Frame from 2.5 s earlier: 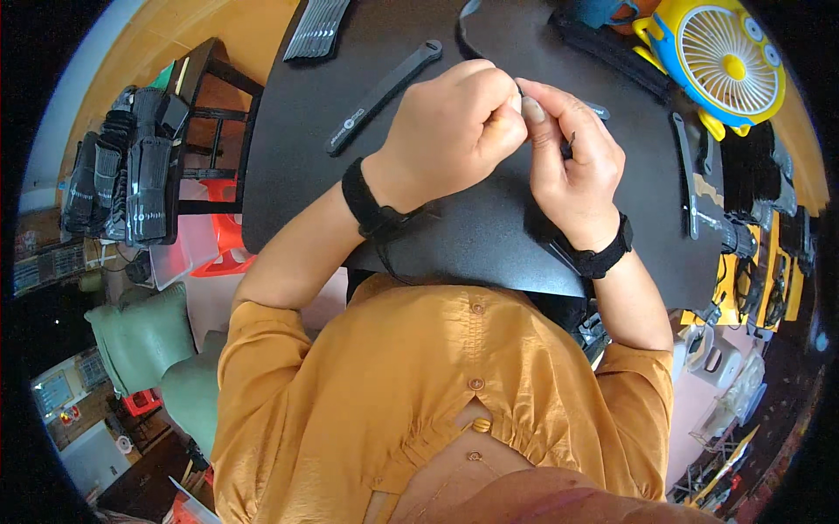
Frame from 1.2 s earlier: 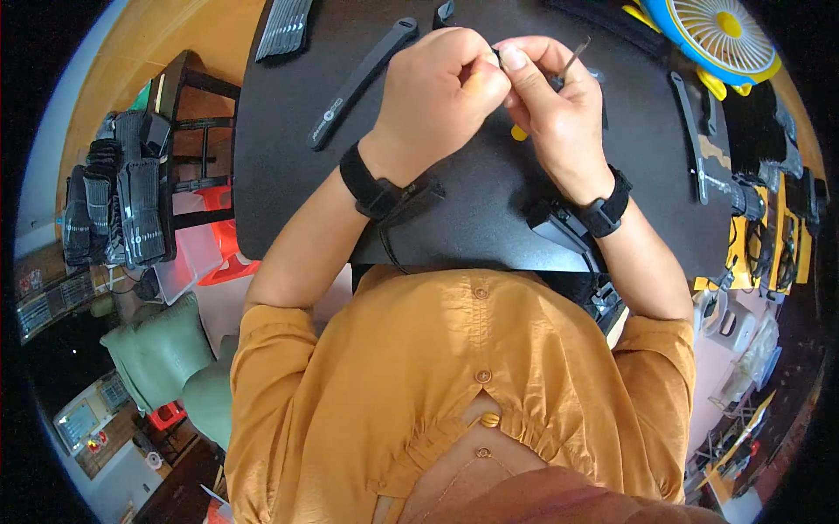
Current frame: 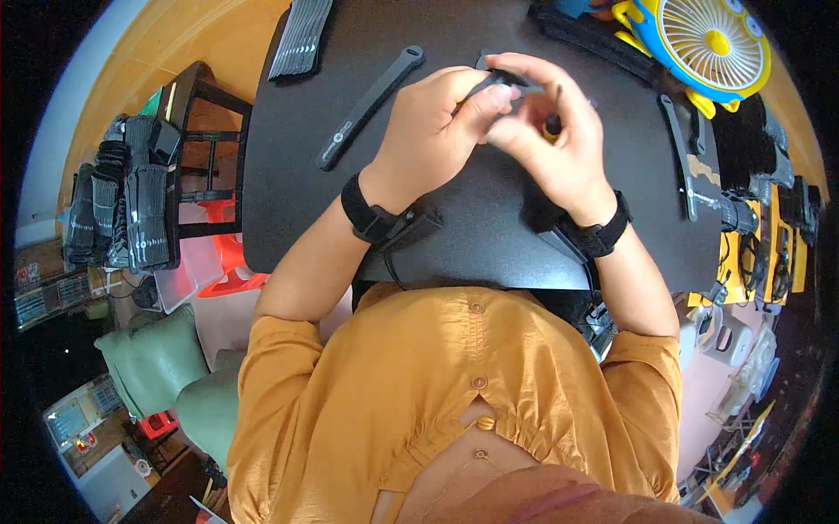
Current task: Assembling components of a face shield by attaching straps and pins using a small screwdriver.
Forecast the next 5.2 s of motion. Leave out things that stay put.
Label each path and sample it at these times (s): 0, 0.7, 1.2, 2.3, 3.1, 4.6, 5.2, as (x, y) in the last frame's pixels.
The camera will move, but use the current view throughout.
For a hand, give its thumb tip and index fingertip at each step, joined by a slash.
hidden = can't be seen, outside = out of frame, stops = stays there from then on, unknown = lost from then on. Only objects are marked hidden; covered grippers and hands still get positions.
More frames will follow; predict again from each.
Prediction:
small yellow-handled screwdriver: (553, 122) (566, 134) (575, 144) (653, 159) (633, 125) (630, 134) (636, 124)
black strap with white logo: (505, 81) (566, 64) (546, 96) (576, 124) (522, 103) (521, 108) (520, 94)
black strap with white logo: (482, 68) (549, 85) (515, 82) (400, 99) (427, 74) (431, 71) (429, 66)
left hand: (501, 103)/(500, 98) (505, 112)/(522, 110) (538, 130)/(553, 117) (438, 104)/(476, 120) (459, 96)/(448, 108) (453, 98)/(427, 108) (430, 55)/(460, 103)
right hand: (494, 116)/(503, 72) (567, 40)/(552, 55) (542, 98)/(522, 119) (684, 89)/(653, 92) (593, 108)/(596, 114) (594, 117)/(600, 131) (599, 102)/(596, 102)

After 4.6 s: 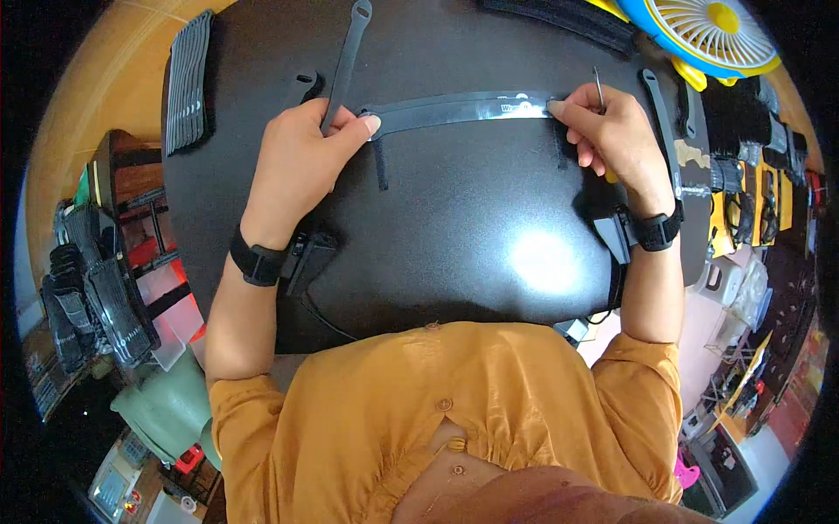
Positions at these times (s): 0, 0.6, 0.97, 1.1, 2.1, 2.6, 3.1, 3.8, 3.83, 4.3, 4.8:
small yellow-handled screwdriver: (604, 124) (614, 123) (559, 150) (529, 166) (568, 177) (615, 134) (610, 133) (620, 130) (621, 129) (621, 126) (476, 174)
black strap with white logo: (338, 92) (318, 111) (458, 164) (461, 195) (452, 194) (464, 124) (463, 120) stops
stuck-together stack of black straps: (304, 89) (304, 89) (304, 89) (304, 89) (304, 89) (304, 89) (304, 89) (304, 89) (304, 89) (290, 136) (401, 134)
left hand: (372, 121)/(346, 135) (319, 95)/(375, 142) (455, 201)/(478, 230) (470, 230)/(475, 244) (382, 178)/(394, 160) (380, 125)/(368, 131) (376, 124)/(358, 136) (368, 121)/(349, 122) (358, 116)/(340, 119) (293, 161)/(260, 152) (401, 172)/(372, 150)
right hand: (558, 107)/(566, 120) (564, 99)/(560, 93) (476, 166)/(473, 164) (462, 188)/(478, 202) (531, 216)/(521, 209) (567, 125)/(570, 128) (561, 115)/(570, 126) (576, 103)/(585, 118) (576, 100)/(585, 115) (581, 90)/(581, 100) (409, 132)/(410, 142)

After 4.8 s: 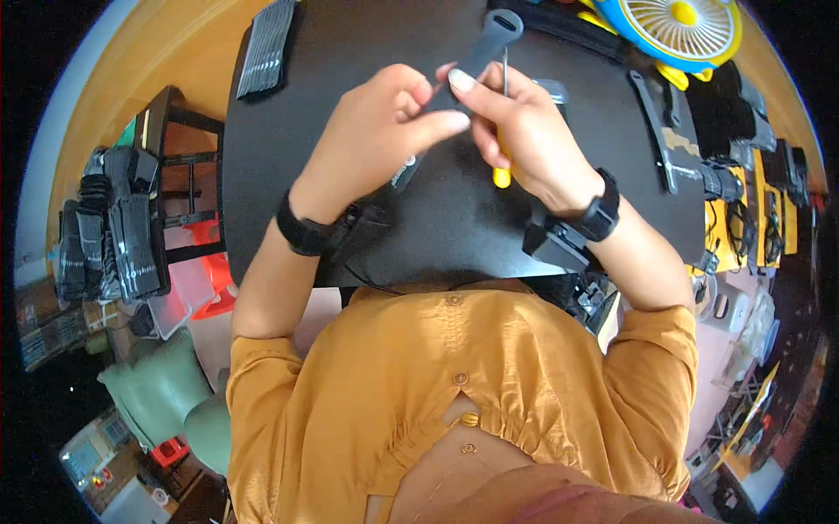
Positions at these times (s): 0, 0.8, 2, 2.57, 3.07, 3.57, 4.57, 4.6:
small yellow-handled screwdriver: (503, 121) (468, 121) (457, 123) (457, 122) hidden hidden (524, 157) (525, 157)
stuck-together stack of black straps: (448, 94) (399, 52) (406, 59) (404, 66) (388, 76) (402, 74) (427, 53) (439, 53)
left hand: (447, 119)/(425, 103) (404, 87)/(439, 85) (410, 89)/(440, 89) (411, 93)/(444, 96) (427, 90)/(451, 113) (442, 110)/(434, 132) (434, 119)/(429, 150) (437, 124)/(431, 156)
right hand: (458, 82)/(456, 98) (460, 122)/(462, 127) (463, 129)/(453, 117) (460, 128)/(457, 122) (458, 110)/(439, 87) (457, 118)/(441, 96) (481, 78)/(463, 65) (494, 66)/(474, 54)

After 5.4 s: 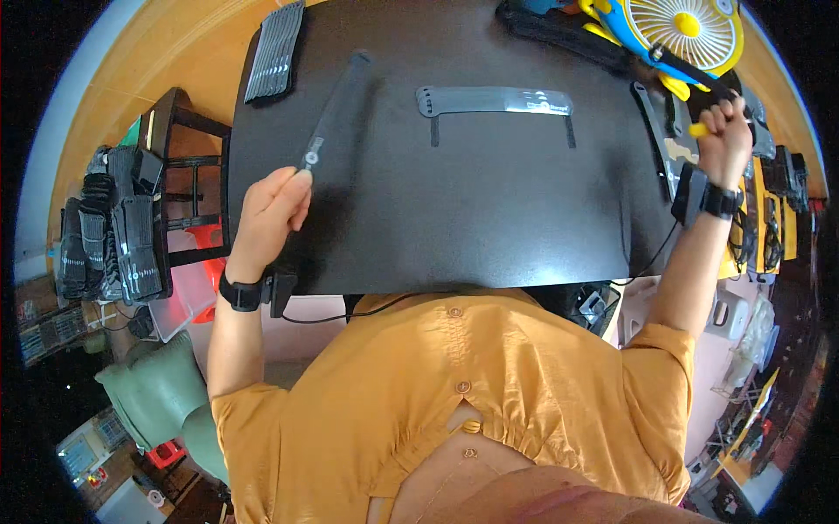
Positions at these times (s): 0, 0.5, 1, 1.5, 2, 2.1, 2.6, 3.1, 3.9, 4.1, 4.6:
small yellow-handled screwdriver: (708, 128) (531, 161) (596, 148) (609, 133) (608, 135) (607, 136) (606, 132) (602, 113) (523, 109) (535, 106) (463, 120)
stuck-together stack of black straps: (330, 118) (334, 96) (334, 96) (334, 96) (334, 96) (334, 96) (334, 96) (332, 113) (469, 94) (481, 97) (414, 53)
black strap with white logo: (692, 75) (472, 194) (491, 136) (497, 115) (498, 118) (498, 117) (496, 114) (491, 111) hidden hidden hidden
left hand: (305, 176)/(300, 207) (458, 184)/(462, 165) (430, 149)/(433, 154) (434, 118)/(416, 129) (430, 120)/(409, 132) (431, 119)/(410, 132) (430, 117)/(410, 127) (344, 119)/(326, 86) (455, 114)/(466, 111) (456, 126)/(481, 142) (415, 83)/(448, 78)
right hand: (734, 91)/(726, 93) (488, 173)/(477, 176) (558, 124)/(554, 127) (573, 117)/(579, 125) (574, 118)/(577, 127) (573, 118)/(577, 129) (575, 112)/(577, 115) (578, 115)/(581, 110) (496, 72)/(493, 79) (508, 71)/(500, 83) (469, 126)/(470, 127)

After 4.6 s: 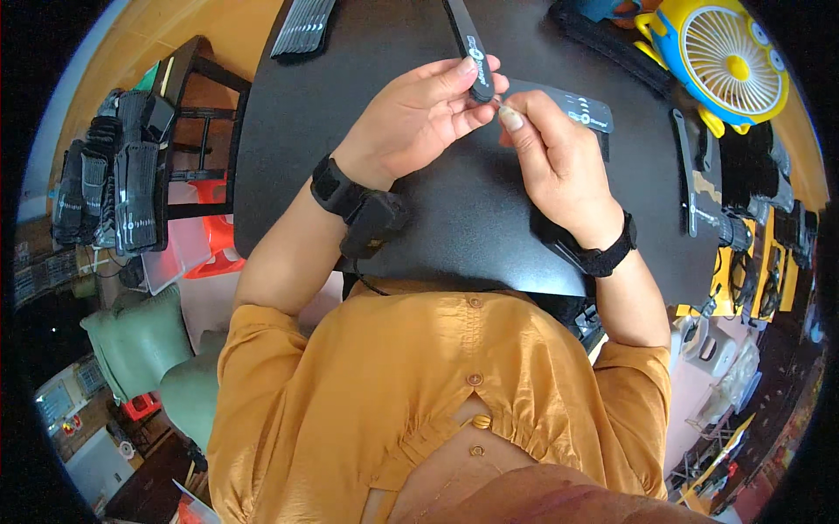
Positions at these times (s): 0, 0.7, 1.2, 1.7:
stuck-together stack of black straps: (465, 33) (449, 47) (452, 59) (456, 56)
left hand: (461, 64)/(495, 65) (468, 71)/(495, 76) (494, 86)/(482, 109) (489, 96)/(489, 119)
right hand: (510, 119)/(510, 120) (516, 118)/(512, 97) (509, 103)/(497, 75) (513, 101)/(498, 78)

